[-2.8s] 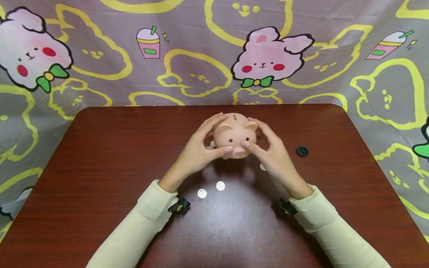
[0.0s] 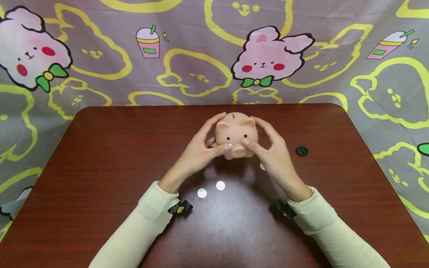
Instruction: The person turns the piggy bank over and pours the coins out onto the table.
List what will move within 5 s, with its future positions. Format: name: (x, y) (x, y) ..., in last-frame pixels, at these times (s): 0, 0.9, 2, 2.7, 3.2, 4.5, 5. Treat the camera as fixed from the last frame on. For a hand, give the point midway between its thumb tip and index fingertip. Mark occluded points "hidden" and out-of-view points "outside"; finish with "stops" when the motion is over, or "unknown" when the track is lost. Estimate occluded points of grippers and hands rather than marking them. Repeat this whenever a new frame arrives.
pink piggy bank: (236, 136) (234, 138) (234, 134) (238, 136) (235, 135) (233, 134) (231, 125)
right hand: (246, 129) (243, 134) (240, 143) (249, 128) (247, 129) (245, 131) (235, 124)

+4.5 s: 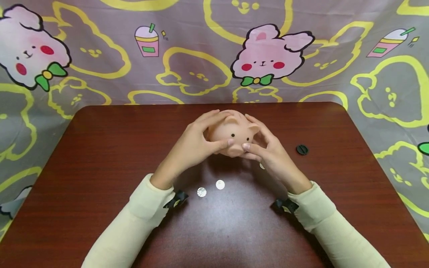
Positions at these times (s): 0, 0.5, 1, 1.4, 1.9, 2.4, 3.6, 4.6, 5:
pink piggy bank: (233, 133) (230, 124) (230, 125) (230, 126) (231, 133) (230, 132) (234, 130) (237, 141) (234, 134)
left hand: (232, 127) (226, 122) (222, 127) (222, 126) (223, 120) (227, 124) (229, 133) (229, 127) (229, 128)
right hand: (244, 130) (234, 123) (225, 132) (229, 130) (239, 122) (237, 125) (237, 139) (239, 128) (236, 131)

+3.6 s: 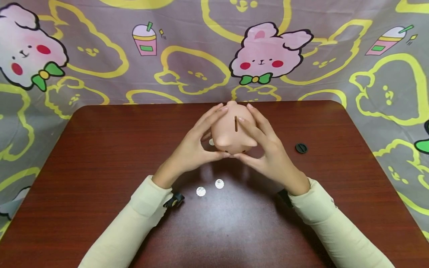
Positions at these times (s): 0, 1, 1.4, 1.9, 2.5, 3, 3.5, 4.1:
pink piggy bank: (233, 129) (236, 140) (233, 134) (230, 128) (233, 128) (231, 127) (232, 132) (232, 124)
left hand: (228, 133) (228, 126) (228, 127) (224, 129) (230, 126) (237, 125) (233, 120) (229, 127)
right hand: (236, 138) (238, 127) (235, 130) (227, 140) (243, 123) (244, 126) (243, 124) (236, 131)

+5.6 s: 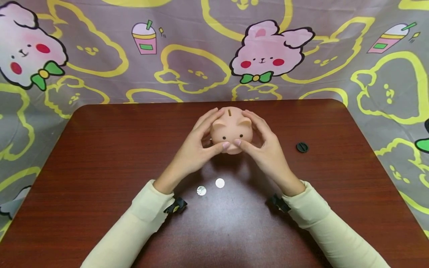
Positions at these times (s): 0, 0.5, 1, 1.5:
pink piggy bank: (231, 130) (211, 139) (175, 146) (153, 139)
left hand: (226, 127) (207, 136) (170, 142) (147, 136)
right hand: (239, 126) (220, 137) (183, 142) (160, 134)

